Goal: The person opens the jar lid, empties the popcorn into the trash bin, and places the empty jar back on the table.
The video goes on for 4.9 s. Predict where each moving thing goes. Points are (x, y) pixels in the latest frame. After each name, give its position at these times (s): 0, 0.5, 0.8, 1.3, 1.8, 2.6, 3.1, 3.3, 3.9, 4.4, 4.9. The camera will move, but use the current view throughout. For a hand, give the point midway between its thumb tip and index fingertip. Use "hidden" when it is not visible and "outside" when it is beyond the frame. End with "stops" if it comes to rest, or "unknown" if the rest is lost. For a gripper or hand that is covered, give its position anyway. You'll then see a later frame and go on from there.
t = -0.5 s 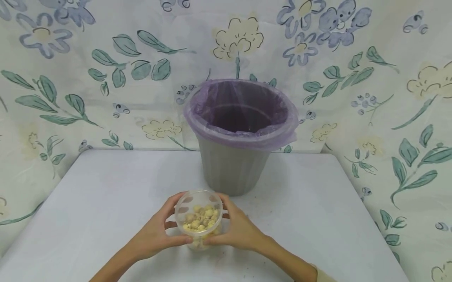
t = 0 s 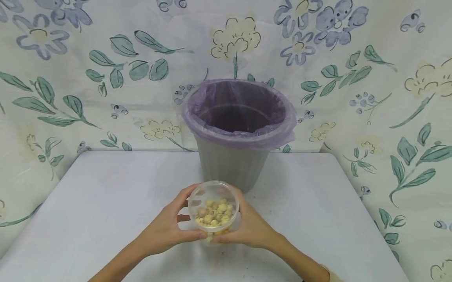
clear plastic jar: (214, 213) (233, 210) (242, 211) (249, 213) (249, 222) (249, 221) (249, 221) (248, 221) (249, 209) (249, 214) (243, 222)
clear round lid: (213, 205) (234, 203) (243, 204) (251, 203) (251, 211) (251, 211) (251, 211) (250, 211) (250, 202) (251, 206) (244, 214)
yellow popcorn: (215, 216) (232, 213) (241, 215) (248, 217) (249, 225) (249, 223) (248, 223) (248, 223) (248, 213) (248, 216) (241, 224)
left hand: (195, 207) (213, 204) (223, 204) (231, 199) (236, 205) (239, 207) (238, 207) (237, 207) (237, 200) (229, 199) (229, 208)
right hand: (206, 210) (222, 208) (231, 208) (240, 208) (241, 215) (237, 214) (235, 213) (235, 212) (237, 206) (236, 210) (231, 216)

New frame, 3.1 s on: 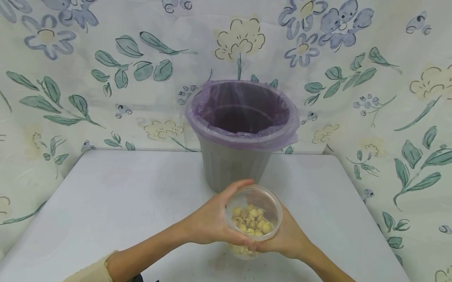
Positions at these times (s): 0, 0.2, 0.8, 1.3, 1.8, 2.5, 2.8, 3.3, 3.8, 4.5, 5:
clear plastic jar: (251, 222) (251, 222) (251, 211) (251, 215) (245, 223) (248, 218) (250, 211) (252, 210) (250, 224) (249, 224) (252, 208)
clear round lid: (254, 212) (253, 212) (253, 203) (253, 207) (247, 215) (250, 210) (253, 203) (254, 203) (253, 216) (251, 215) (253, 200)
yellow popcorn: (251, 224) (251, 224) (251, 214) (251, 217) (244, 225) (247, 220) (250, 213) (251, 213) (248, 227) (248, 225) (251, 209)
left hand: (241, 208) (240, 208) (240, 201) (232, 199) (232, 209) (237, 205) (238, 200) (236, 199) (236, 210) (238, 210) (239, 198)
right hand: (238, 213) (237, 213) (240, 206) (238, 210) (233, 217) (236, 212) (239, 206) (239, 206) (238, 220) (238, 218) (241, 203)

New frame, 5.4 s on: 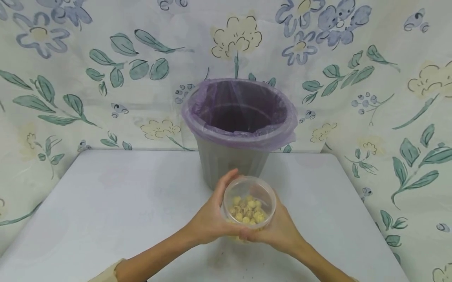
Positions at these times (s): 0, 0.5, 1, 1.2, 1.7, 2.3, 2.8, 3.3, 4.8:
clear plastic jar: (248, 209) (246, 226) (246, 220) (249, 213) (250, 210) (245, 224) (248, 217) (248, 217) (256, 216)
clear round lid: (249, 202) (249, 218) (248, 212) (251, 205) (252, 202) (248, 217) (250, 209) (249, 208) (175, 193)
yellow popcorn: (247, 212) (244, 229) (246, 223) (248, 216) (249, 213) (245, 227) (248, 219) (248, 218) (256, 218)
left hand: (232, 195) (231, 210) (234, 207) (236, 201) (234, 197) (232, 210) (235, 204) (234, 202) (165, 190)
right hand: (236, 205) (234, 221) (235, 216) (237, 209) (238, 205) (234, 219) (236, 212) (235, 212) (243, 212)

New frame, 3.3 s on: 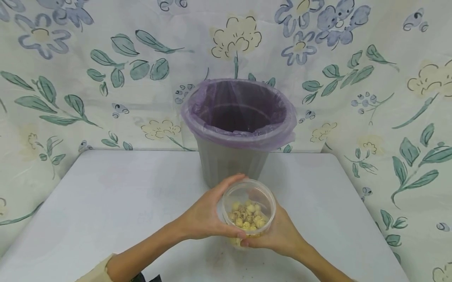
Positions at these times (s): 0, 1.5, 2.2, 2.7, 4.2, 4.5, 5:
clear plastic jar: (248, 216) (256, 215) (259, 215) (263, 214) (301, 183) (310, 173) (322, 160)
clear round lid: (249, 207) (175, 193) (160, 210) stops
yellow popcorn: (247, 218) (255, 218) (258, 218) (262, 217) (298, 187) (305, 178) (318, 163)
left hand: (233, 202) (166, 190) (149, 203) (148, 208) (159, 155) (164, 144) (178, 127)
right hand: (235, 211) (243, 211) (245, 211) (250, 209) (288, 180) (296, 170) (308, 155)

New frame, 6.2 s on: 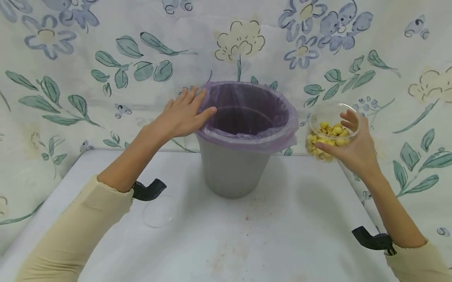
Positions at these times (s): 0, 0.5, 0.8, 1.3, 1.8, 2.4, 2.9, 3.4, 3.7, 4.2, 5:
clear plastic jar: (332, 131) (334, 114) (332, 104) (320, 90) (309, 89) (303, 91) (301, 89) (300, 86) (299, 86) (299, 85) (297, 82)
yellow popcorn: (328, 139) (332, 122) (330, 112) (321, 96) (310, 95) (295, 101) (292, 101) (291, 99) (283, 98) stops
right hand: (318, 126) (320, 111) (318, 102) (305, 93) (294, 91) (286, 91) (283, 89) (282, 83) (280, 83) (279, 84) (276, 82)

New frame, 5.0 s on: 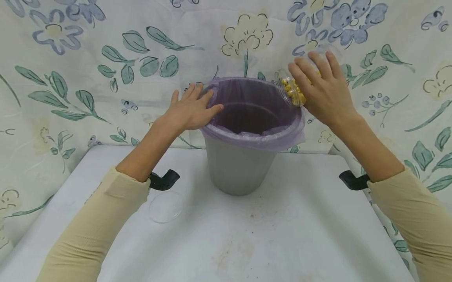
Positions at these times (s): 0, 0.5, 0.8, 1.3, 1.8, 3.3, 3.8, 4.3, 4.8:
clear plastic jar: (307, 78) (304, 76) (304, 76) (303, 74) (302, 71) (315, 68) (329, 88) (336, 102) (343, 143)
yellow popcorn: (293, 91) (286, 99) (292, 99) (292, 94) (285, 108) hidden hidden hidden hidden
right hand: (284, 78) (282, 80) (283, 81) (282, 80) (282, 84) (291, 84) (311, 89) (323, 101) (333, 137)

